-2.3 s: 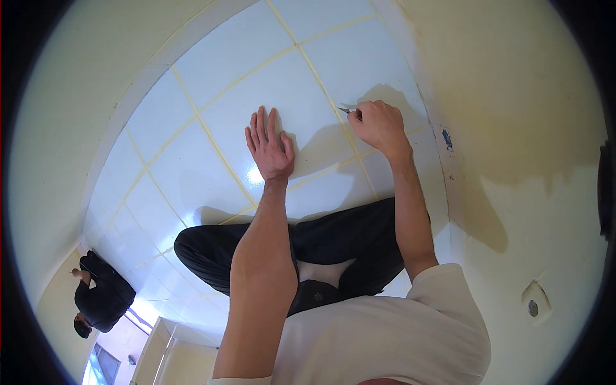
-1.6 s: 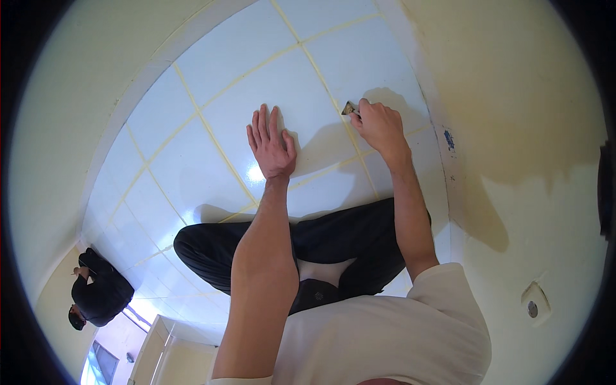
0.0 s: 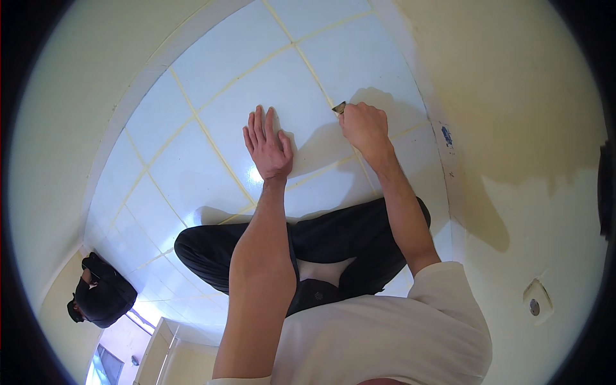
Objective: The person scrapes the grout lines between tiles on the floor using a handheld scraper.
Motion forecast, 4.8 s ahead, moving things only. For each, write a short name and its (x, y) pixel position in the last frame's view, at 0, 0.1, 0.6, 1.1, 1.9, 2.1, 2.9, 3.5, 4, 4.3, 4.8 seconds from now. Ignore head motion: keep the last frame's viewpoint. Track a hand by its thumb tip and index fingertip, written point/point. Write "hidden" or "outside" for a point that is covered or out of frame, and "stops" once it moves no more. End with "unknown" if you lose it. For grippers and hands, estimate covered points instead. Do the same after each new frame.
small metal scraper: (341, 110) (341, 110) (345, 106) (344, 106) (340, 108) (339, 107) (339, 107) (338, 104) (334, 100) (330, 99) (326, 99)
right hand: (340, 117)/(350, 121) (341, 117)/(351, 121) (351, 116)/(355, 120) (349, 115)/(354, 119) (340, 116)/(351, 119) (337, 117)/(348, 122) (335, 115)/(347, 122) (336, 113)/(348, 118) (335, 110)/(342, 115) (337, 112)/(335, 115) (336, 110)/(334, 113)

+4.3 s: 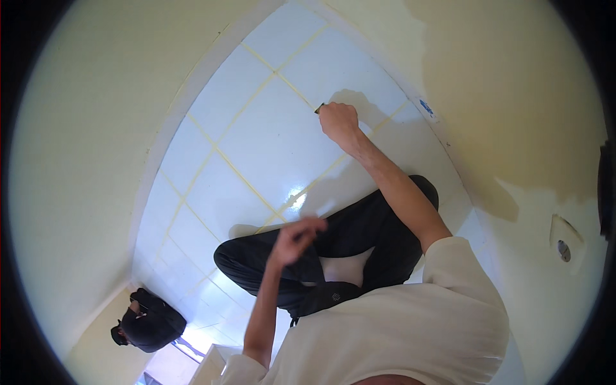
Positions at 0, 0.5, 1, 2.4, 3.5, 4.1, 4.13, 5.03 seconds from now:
left hand: (310, 233)/(319, 221) (337, 320)/(336, 281) (326, 325)/(321, 289) (341, 318)/(345, 284) (349, 315)/(360, 288) (347, 306)/(347, 287) (345, 308)/(346, 287) (333, 321)/(342, 291)

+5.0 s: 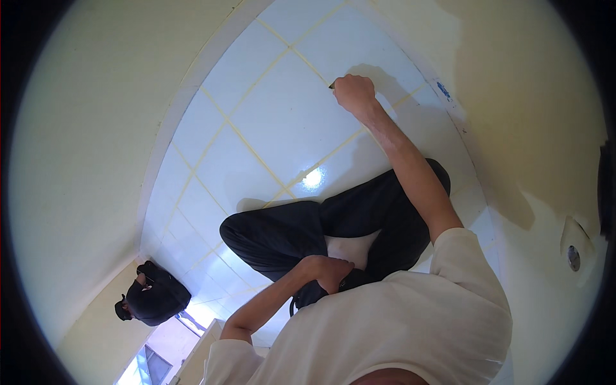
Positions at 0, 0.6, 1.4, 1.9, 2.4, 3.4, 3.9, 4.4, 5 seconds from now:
small metal scraper: (332, 87) (332, 87) (334, 85) (343, 89) (346, 84) (346, 89) (345, 91) (343, 93) (340, 94)
left hand: (334, 302)/(346, 272) (333, 303)/(346, 272) (292, 125)/(278, 112) (300, 126)/(283, 104) unknown
right hand: (345, 93)/(343, 96) (343, 92)/(342, 95) (345, 93)/(344, 94) (346, 97)/(356, 98) (349, 93)/(357, 92) (345, 95)/(358, 96) (346, 96)/(357, 99) stops

